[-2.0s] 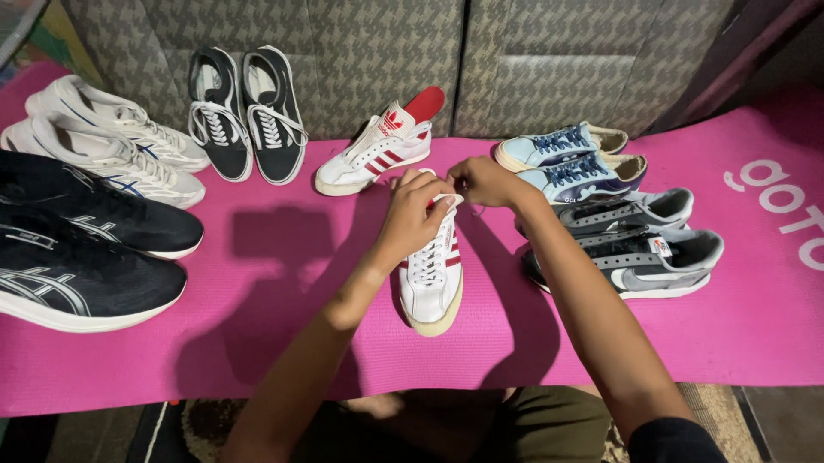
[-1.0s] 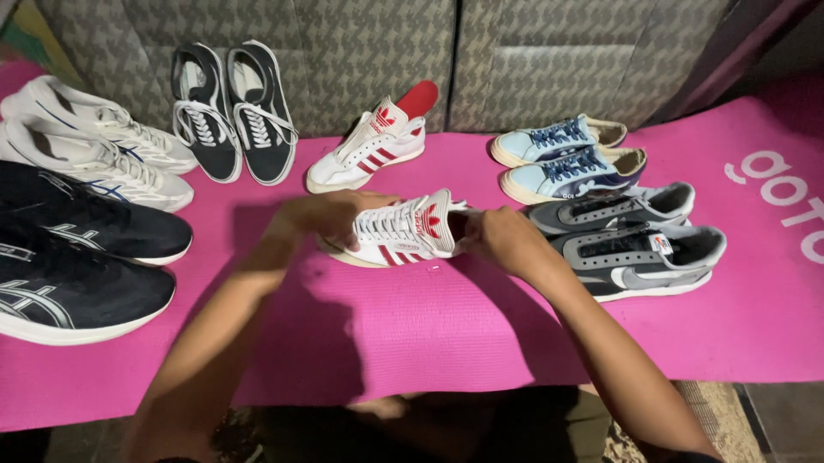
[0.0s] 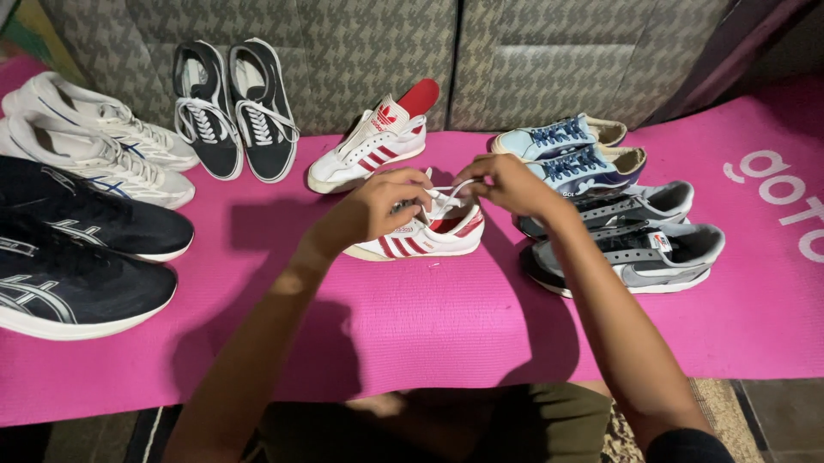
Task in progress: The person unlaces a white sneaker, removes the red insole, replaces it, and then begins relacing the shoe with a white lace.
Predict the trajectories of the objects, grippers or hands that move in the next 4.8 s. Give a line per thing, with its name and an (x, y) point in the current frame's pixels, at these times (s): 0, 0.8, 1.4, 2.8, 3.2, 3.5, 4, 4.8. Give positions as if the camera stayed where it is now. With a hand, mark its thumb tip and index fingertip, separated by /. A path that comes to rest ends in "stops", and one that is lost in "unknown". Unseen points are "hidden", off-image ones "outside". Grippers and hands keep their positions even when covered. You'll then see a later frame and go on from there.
left hand: (420, 214)/(429, 209) (419, 210)/(428, 202) (420, 207)/(434, 203) (375, 270)/(355, 209) (429, 308)/(394, 259) (441, 296)/(391, 253) (430, 293)/(381, 252) (305, 181)/(311, 192)
right hand: (461, 192)/(452, 187) (433, 209)/(427, 205) (447, 209)/(438, 204) (464, 217)/(467, 192) (461, 172)/(447, 161) (435, 183)/(442, 175) (464, 170)/(469, 157) (392, 320)/(449, 265)

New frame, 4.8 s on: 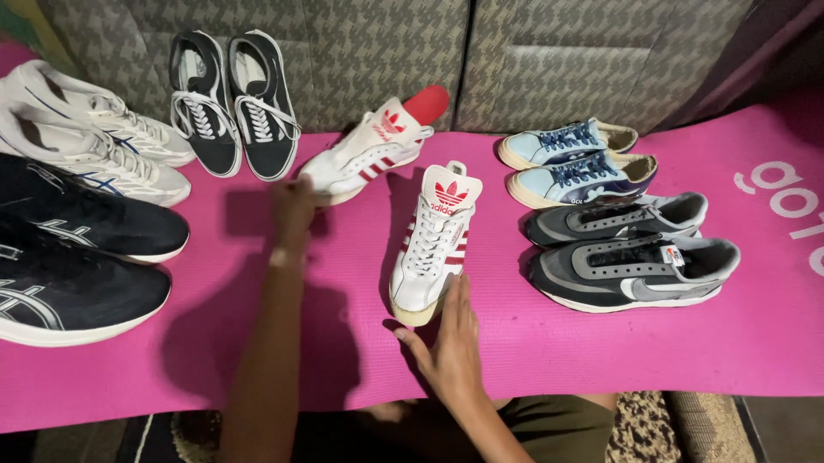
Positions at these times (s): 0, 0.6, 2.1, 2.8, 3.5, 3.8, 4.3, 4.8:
white sneaker with red stripes, laced: (433, 244) (423, 192) (411, 157) (412, 142) stops
white sneaker with red stripes, unlaced: (362, 157) (278, 245) (278, 241) (283, 240) (410, 250) (421, 257) (414, 261) (414, 264)
red insole: (426, 105) (322, 156) (318, 155) (326, 157) (488, 185) (494, 209) (491, 208) (463, 222)
left hand: (306, 181)/(312, 192) (222, 296)/(228, 292) (227, 297)/(235, 292) (228, 293)/(231, 292) (340, 278)/(335, 280) (370, 259)/(384, 231) (457, 223)/(448, 223) (383, 273)/(377, 279)
right hand: (396, 331)/(456, 275) (376, 255)/(450, 210) (444, 158)/(451, 141) (442, 161)/(455, 123) (486, 204)/(477, 188) (497, 230)/(498, 210) (498, 239)/(505, 217) (502, 240)/(502, 221)

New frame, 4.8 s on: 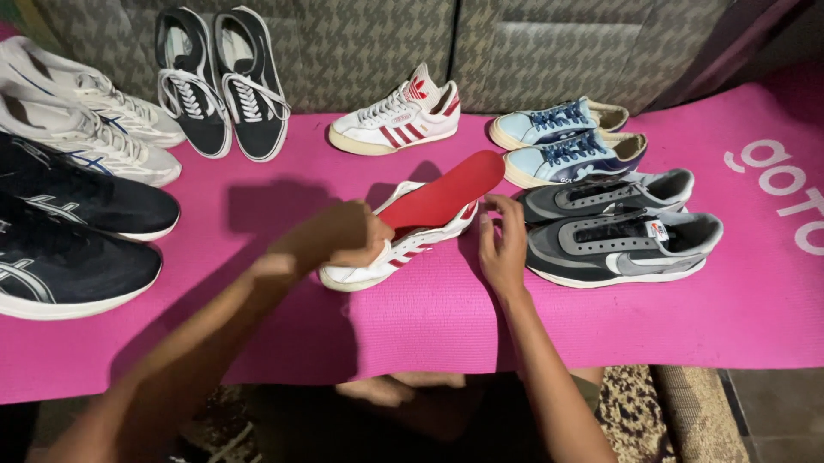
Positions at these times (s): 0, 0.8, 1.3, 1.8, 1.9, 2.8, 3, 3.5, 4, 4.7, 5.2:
white sneaker with red stripes, unlaced: (399, 239) (393, 239) (382, 229) (376, 233) (375, 232) (373, 233) (372, 229) (313, 230) (310, 230) (411, 258) (399, 261)
red insole: (444, 194) (419, 194) (420, 192) (471, 167) (453, 189) (448, 195) (448, 195) (448, 195) (446, 192) (431, 188) (453, 240)
white shoelace: hidden (398, 227) (383, 232) (377, 235) (377, 235) (375, 243) (388, 232) (430, 173) (380, 192) stops
left hand: (369, 249)/(363, 256) (368, 262)/(395, 246) (374, 255)/(374, 253) (358, 255)/(358, 264) (354, 254)/(360, 264) (355, 262)/(354, 264) (356, 262)/(358, 256) (290, 285)/(288, 245) (293, 288)/(282, 251) (378, 306)/(387, 280) (379, 312)/(390, 284)
right hand: (487, 215)/(486, 196) (451, 210)/(448, 164) (469, 207)/(458, 162) (510, 216)/(530, 184) (477, 232)/(500, 203) (396, 241)/(393, 242) (435, 227)/(436, 235) (453, 178)/(458, 175) (438, 220)/(453, 181) (484, 228)/(450, 202) (454, 263)/(446, 249)

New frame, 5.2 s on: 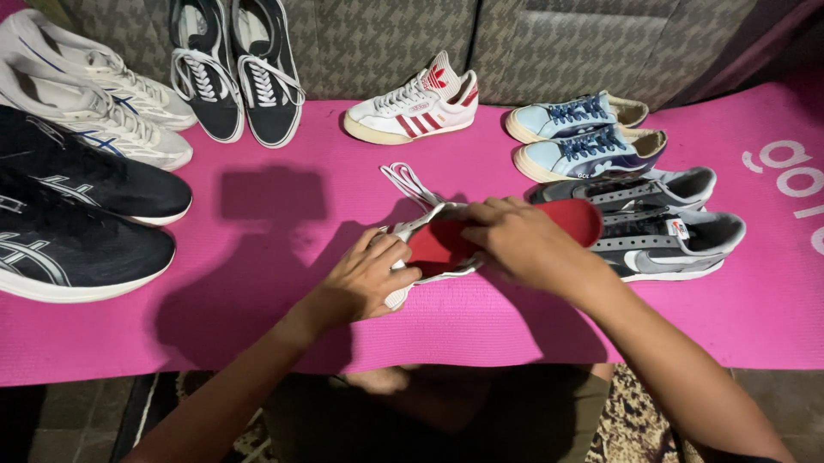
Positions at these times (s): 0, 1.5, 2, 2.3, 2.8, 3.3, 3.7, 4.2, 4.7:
white sneaker with red stripes, unlaced: (418, 253) (427, 250) (425, 248) (426, 246) (425, 245) (426, 244) (422, 241) (407, 265) (387, 254)
red insole: (496, 234) (434, 245) (432, 240) (433, 240) (430, 240) (433, 240) (424, 238) (413, 242) (372, 218)
left hand: (397, 304)/(410, 276) (414, 293)/(409, 275) (412, 290)/(410, 271) (412, 287)/(415, 266) (410, 289)/(412, 269) (412, 286)/(409, 268) (411, 279)/(416, 255) (412, 315)/(406, 291) (426, 300)/(401, 269)
right hand: (476, 257)/(467, 242) (457, 227)/(453, 224) (448, 242)/(451, 235) (460, 226)/(461, 232) (455, 244)/(436, 252) (467, 234)/(466, 233) (454, 229)/(452, 230) (452, 247)/(441, 246) (408, 217)/(382, 178)

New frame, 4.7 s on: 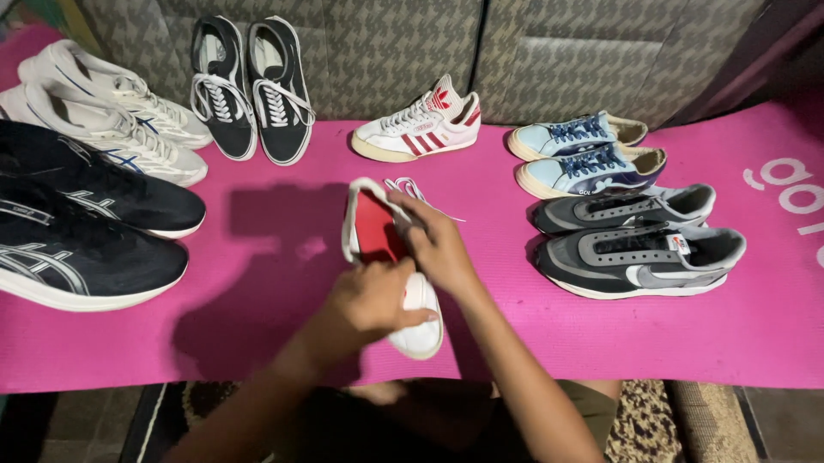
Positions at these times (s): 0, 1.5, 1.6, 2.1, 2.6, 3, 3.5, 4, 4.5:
white sneaker with red stripes, unlaced: (393, 268) (387, 265) (388, 265) (384, 261) (374, 247) (376, 249) (409, 232) (425, 218) (423, 216)
white shoelace: (412, 192) (412, 192) (412, 192) (412, 192) (412, 192) (414, 188) (494, 190) (470, 190) (474, 198)
left hand: (429, 313)/(406, 283) (333, 197)/(344, 213) (349, 195)/(349, 192) (354, 192)/(345, 178) (340, 183)/(337, 172) (340, 184)/(335, 175) (380, 158)/(377, 148) (418, 146)/(418, 133) (387, 138)/(390, 133)
right hand: (413, 233)/(388, 195) (395, 215)/(407, 174) (386, 214)/(388, 177) (389, 186)/(376, 171) (402, 166)/(395, 153) (418, 200)/(418, 199) (503, 184)/(504, 188) (473, 208)/(478, 204) (507, 181)/(491, 180)

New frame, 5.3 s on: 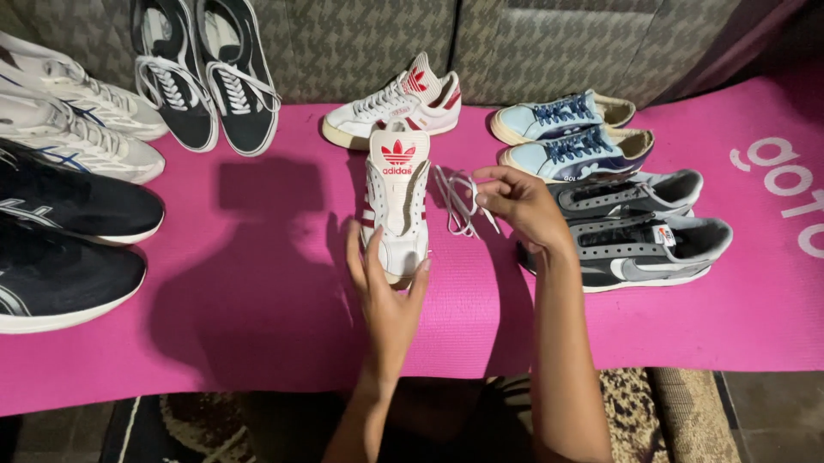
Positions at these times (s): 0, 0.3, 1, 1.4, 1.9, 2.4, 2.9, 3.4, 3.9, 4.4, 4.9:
white sneaker with red stripes, unlaced: (397, 208) (394, 210) (394, 210) (394, 210) (394, 210) (394, 210) (394, 210) (393, 210) (393, 211) (404, 230) (403, 229)
white shoelace: (462, 203) (462, 209) (473, 215) (484, 223) (477, 248) (446, 251) (439, 249) (435, 242) (435, 223) (440, 232) (443, 234)
left hand: (426, 262)/(380, 227) (477, 244)/(483, 214) (499, 232)/(501, 224) (489, 227)/(490, 234) (442, 236)/(439, 206) (340, 229)/(357, 220) (401, 250)/(408, 250) (369, 245)/(357, 228) (421, 282)/(368, 218) (440, 308)/(386, 254) (427, 310)/(397, 264)
right hand: (478, 200)/(478, 173) (484, 221)/(479, 196) (557, 195)/(550, 174) (820, 103)/outside (483, 239)/(480, 243) (434, 234)/(437, 242) (403, 276)/(391, 248) (408, 245)/(402, 241) (406, 242)/(401, 236) (435, 248)/(431, 248) (415, 265)/(411, 261)

